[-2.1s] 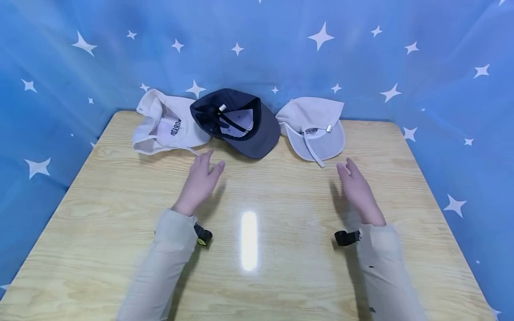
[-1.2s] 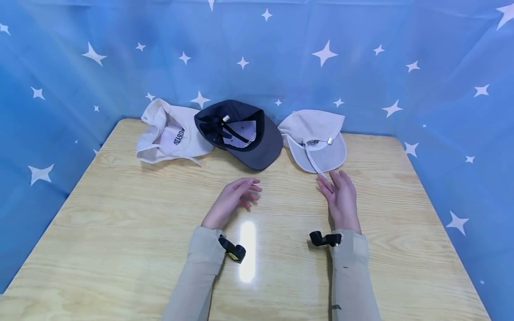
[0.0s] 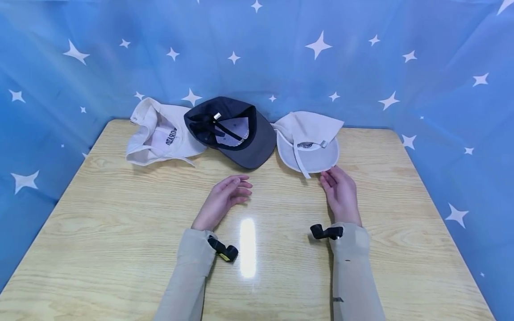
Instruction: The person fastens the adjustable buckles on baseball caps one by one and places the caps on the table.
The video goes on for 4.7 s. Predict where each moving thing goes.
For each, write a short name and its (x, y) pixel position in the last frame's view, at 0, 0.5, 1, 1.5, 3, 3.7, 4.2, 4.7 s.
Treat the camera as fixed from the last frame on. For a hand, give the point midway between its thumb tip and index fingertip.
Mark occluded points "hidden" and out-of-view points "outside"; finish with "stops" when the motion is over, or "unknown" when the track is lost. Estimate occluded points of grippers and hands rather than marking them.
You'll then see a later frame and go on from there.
light gray baseball cap: (308, 140) (307, 144) (308, 155) (301, 158) (273, 156) (282, 150) (281, 155) (282, 177)
left hand: (249, 179) (250, 180) (254, 183) (254, 182) (251, 196) (254, 185) (252, 180) (249, 179)
right hand: (336, 166) (331, 171) (329, 184) (323, 185) (304, 182) (314, 179) (313, 183) (318, 182)

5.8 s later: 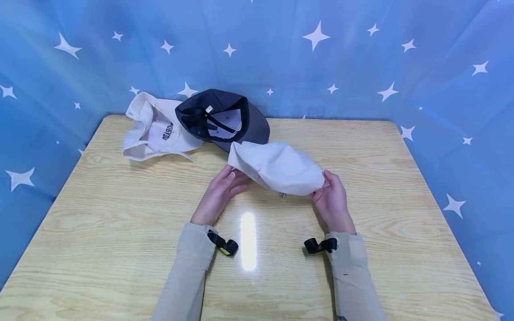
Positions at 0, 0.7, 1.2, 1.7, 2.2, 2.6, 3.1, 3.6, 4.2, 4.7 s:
light gray baseball cap: (278, 167) (273, 168) (270, 169) (267, 172) (265, 170) (263, 168) (261, 168) (262, 166) (277, 156) (279, 156)
left hand: (244, 168) (237, 166) (247, 175) (259, 189) (265, 205) (260, 200) (255, 196) (258, 195) (254, 185) (262, 190)
right hand: (325, 172) (310, 172) (301, 183) (291, 183) (287, 181) (275, 198) (271, 213) (269, 202) (303, 182) (303, 179)

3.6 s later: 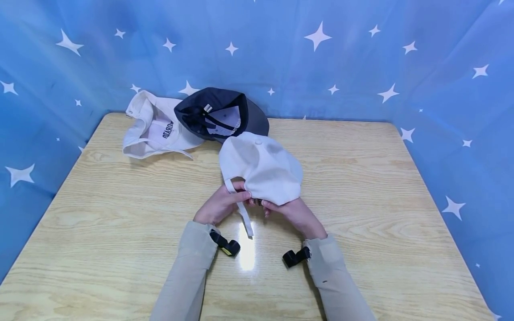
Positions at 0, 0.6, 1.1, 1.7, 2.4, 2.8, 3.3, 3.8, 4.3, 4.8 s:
light gray baseball cap: (262, 166) (277, 156) (279, 156) (281, 155) (282, 155) (281, 155) (284, 155) (284, 154) (281, 155) (280, 155)
left hand: (258, 195) (254, 184) (262, 189) (265, 210) (266, 205) (265, 204) (266, 204) (265, 202) (262, 192) (261, 189)
right hand: (269, 202) (303, 182) (303, 179) (305, 176) (305, 181) (306, 179) (311, 180) (309, 176) (300, 177) (296, 179)

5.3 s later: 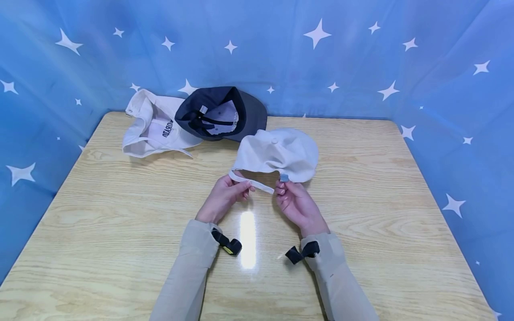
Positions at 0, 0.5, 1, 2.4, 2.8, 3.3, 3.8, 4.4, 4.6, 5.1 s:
right hand: (290, 181) (284, 184) (282, 183) (277, 184) (277, 184) (274, 185) (272, 185) (270, 185) (272, 186) (277, 184)

